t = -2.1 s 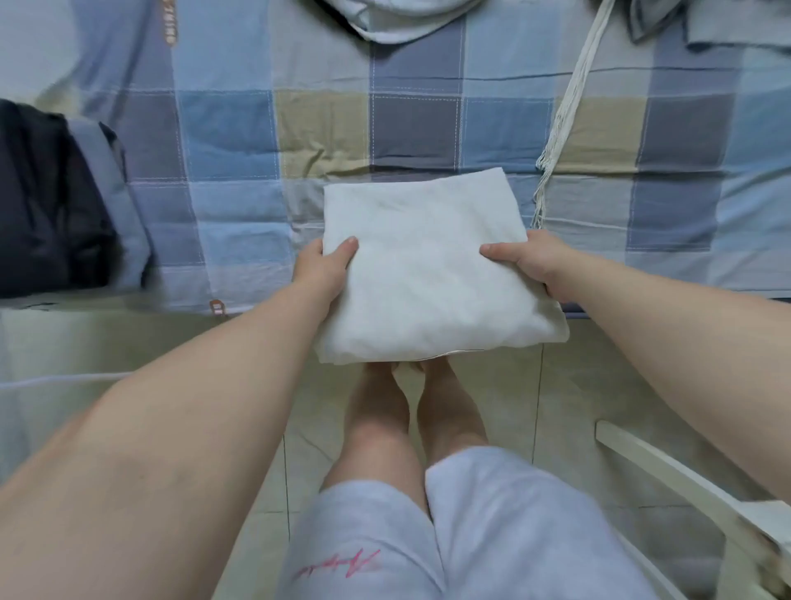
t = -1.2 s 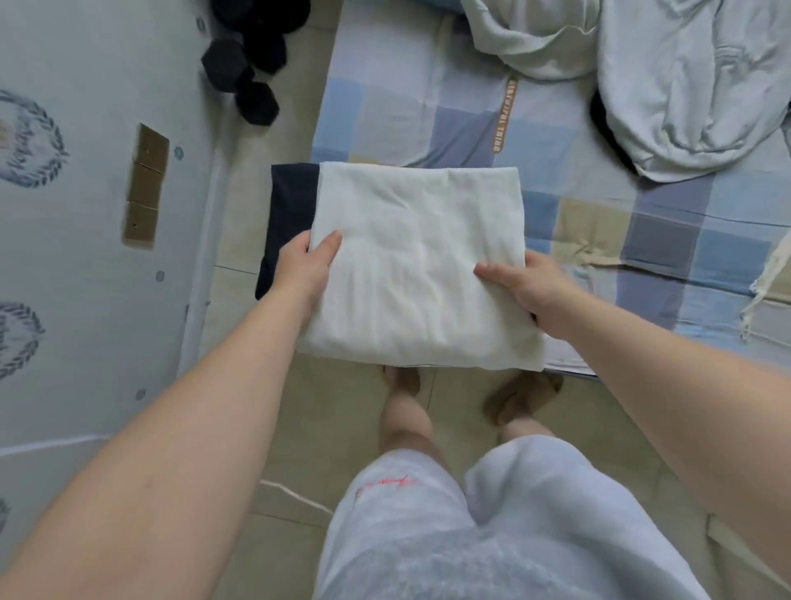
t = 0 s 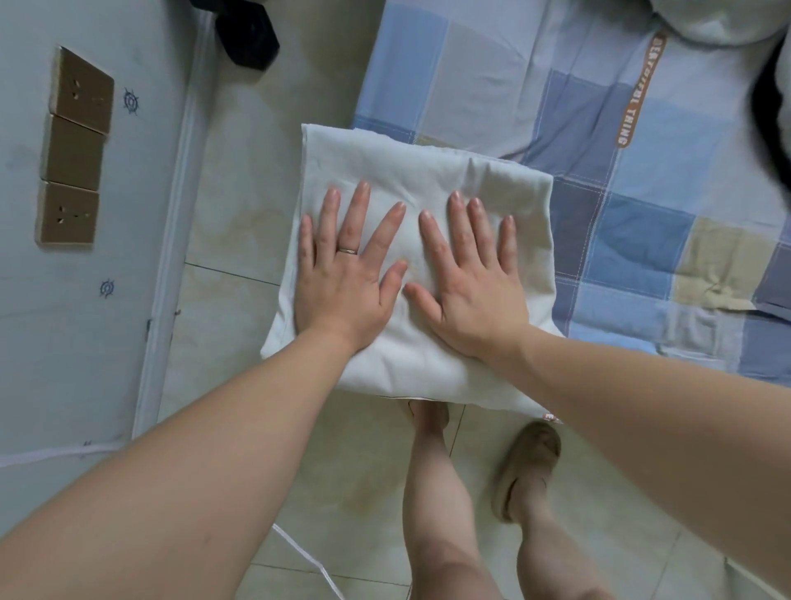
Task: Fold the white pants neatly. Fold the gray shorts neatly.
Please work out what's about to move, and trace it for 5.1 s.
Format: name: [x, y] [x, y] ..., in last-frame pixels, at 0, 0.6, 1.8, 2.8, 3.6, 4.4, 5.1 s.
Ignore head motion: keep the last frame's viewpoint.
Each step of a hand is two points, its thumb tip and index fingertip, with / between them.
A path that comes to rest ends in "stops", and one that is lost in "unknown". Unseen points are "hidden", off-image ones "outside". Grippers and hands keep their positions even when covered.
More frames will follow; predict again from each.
white pants: [414, 270] [414, 278] [427, 281] stops
left hand: [398, 262]/[392, 205] [397, 265]/[387, 209] outside outside outside outside unknown
right hand: [411, 278]/[432, 213] [442, 294]/[434, 233] outside outside outside outside outside

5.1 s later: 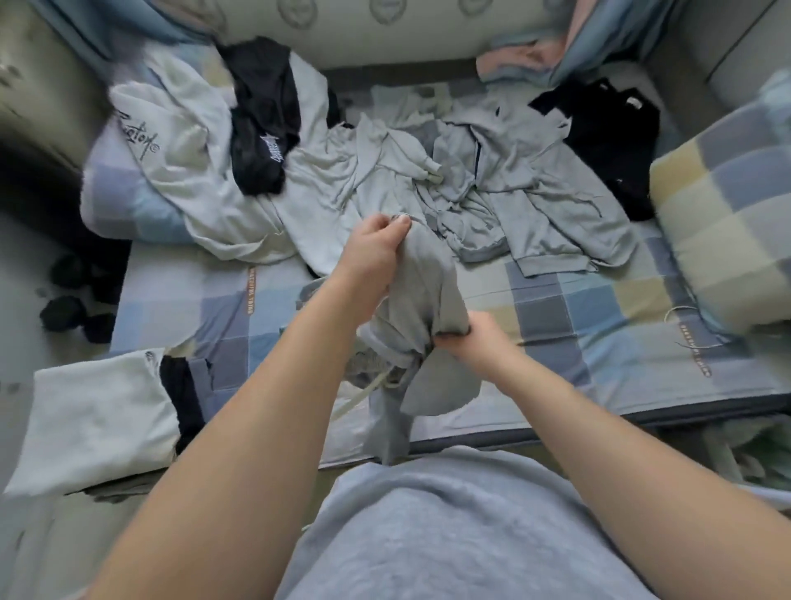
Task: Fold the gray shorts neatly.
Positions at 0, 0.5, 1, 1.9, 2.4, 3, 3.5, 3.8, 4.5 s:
gray drawstring shorts: [408, 328] [520, 282] [588, 247] [568, 258] [635, 223] [547, 231] [621, 245] [596, 209] [573, 254]
left hand: [407, 219]/[413, 233] [599, 255]/[579, 256] [670, 106]/[637, 119] [684, 106]/[639, 78] [778, 122]/[687, 169] outside/[731, 34] [689, 235]/[649, 232] [647, 144]/[646, 169] [630, 73]/[617, 100]
right hand: [434, 340]/[435, 330] [587, 192]/[573, 196] outside [738, 78]/[744, 94] outside [613, 241]/[610, 235] [727, 129]/[693, 127] [790, 89]/[746, 81] [713, 111]/[722, 75]

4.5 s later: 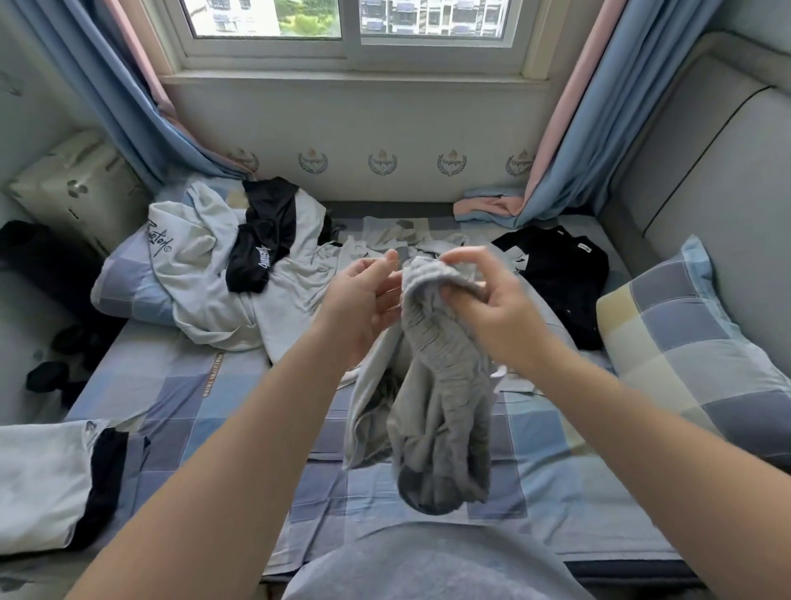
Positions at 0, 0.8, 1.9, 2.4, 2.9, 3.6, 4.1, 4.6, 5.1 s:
gray drawstring shorts: [433, 377] [457, 354] [352, 239] [328, 146] [319, 195] [151, 116] [28, 97] [139, 404] [233, 524]
left hand: [399, 256]/[398, 270] [370, 303]/[366, 304] [155, 71]/[183, 85] [23, 27]/[79, 56] [10, 106]/[58, 91] outside outside outside/[8, 283] [117, 366]/[110, 388]
right hand: [444, 286]/[439, 265] [534, 264]/[525, 272] [497, 62]/[486, 72] outside [568, 40]/[543, 33] outside outside/[405, 22] [442, 261]/[450, 278] [423, 358]/[429, 368]

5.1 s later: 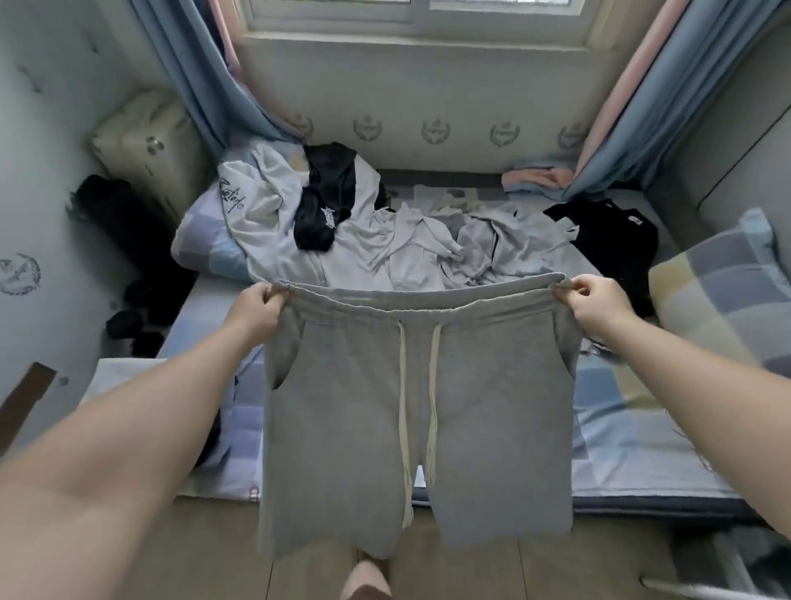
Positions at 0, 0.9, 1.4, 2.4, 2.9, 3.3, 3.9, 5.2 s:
gray drawstring shorts: [418, 408] [382, 378] [399, 382] [402, 390] [359, 382] [350, 390] [347, 392] [339, 412]
left hand: [286, 289]/[278, 308] [344, 313]/[336, 302] [431, 340]/[440, 329] [422, 324]/[427, 322] [338, 329]/[346, 322] [322, 358]/[312, 344] [300, 412]/[297, 420] [289, 476]/[286, 481]
right hand: [554, 289]/[557, 299] [436, 333]/[452, 322] [455, 381]/[473, 373] [455, 407]/[458, 409] [349, 418]/[345, 404] [307, 436]/[314, 418] [339, 454]/[346, 431] [364, 482]/[367, 482]

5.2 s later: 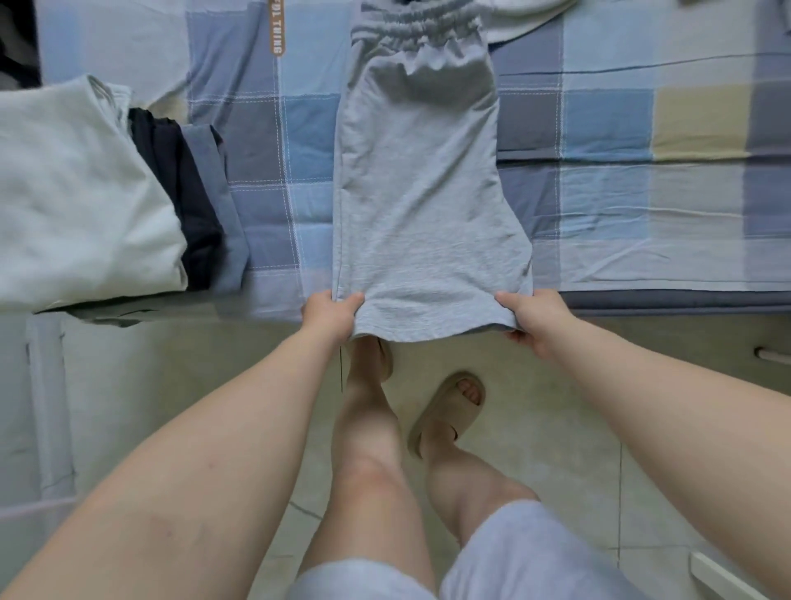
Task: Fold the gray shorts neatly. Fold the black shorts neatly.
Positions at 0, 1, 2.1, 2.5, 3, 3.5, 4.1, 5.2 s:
gray drawstring shorts: [426, 179] [417, 158] [419, 180] [294, 147] outside [59, 206] [7, 195] [56, 210]
left hand: [363, 293]/[357, 298] [320, 75]/[331, 84] [343, 134]/[328, 154] [114, 94]/[129, 126] outside outside outside [10, 204]/outside
right hand: [493, 297]/[497, 294] [511, 72]/[512, 69] [477, 132]/[481, 136] [344, 34]/[364, 39] outside [87, 217]/[104, 205] [18, 185]/[5, 87] [47, 226]/[39, 169]

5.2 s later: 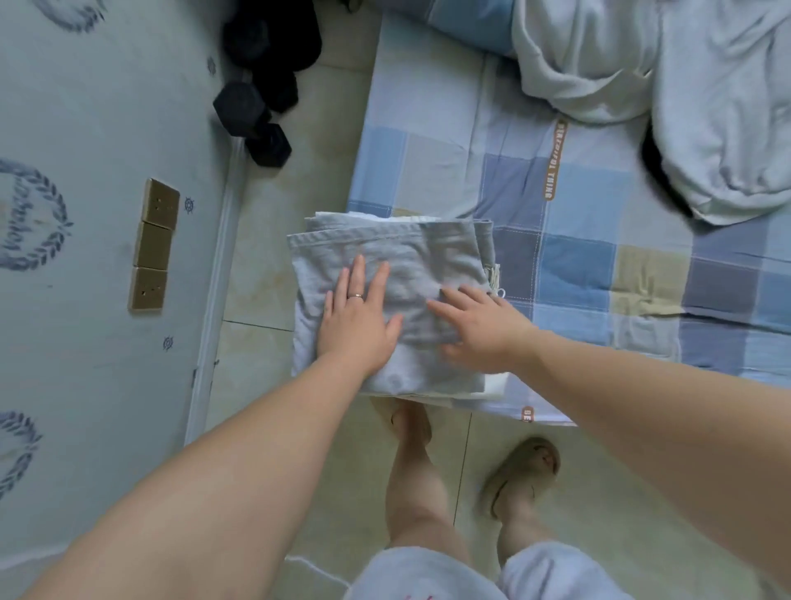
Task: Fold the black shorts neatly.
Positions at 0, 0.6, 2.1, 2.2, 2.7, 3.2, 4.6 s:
gray drawstring shorts: [393, 307] [358, 295] stops
left hand: [398, 313]/[380, 261] outside outside outside [674, 12]/[662, 17] outside unknown
right hand: [439, 342]/[427, 289] outside outside outside outside outside unknown

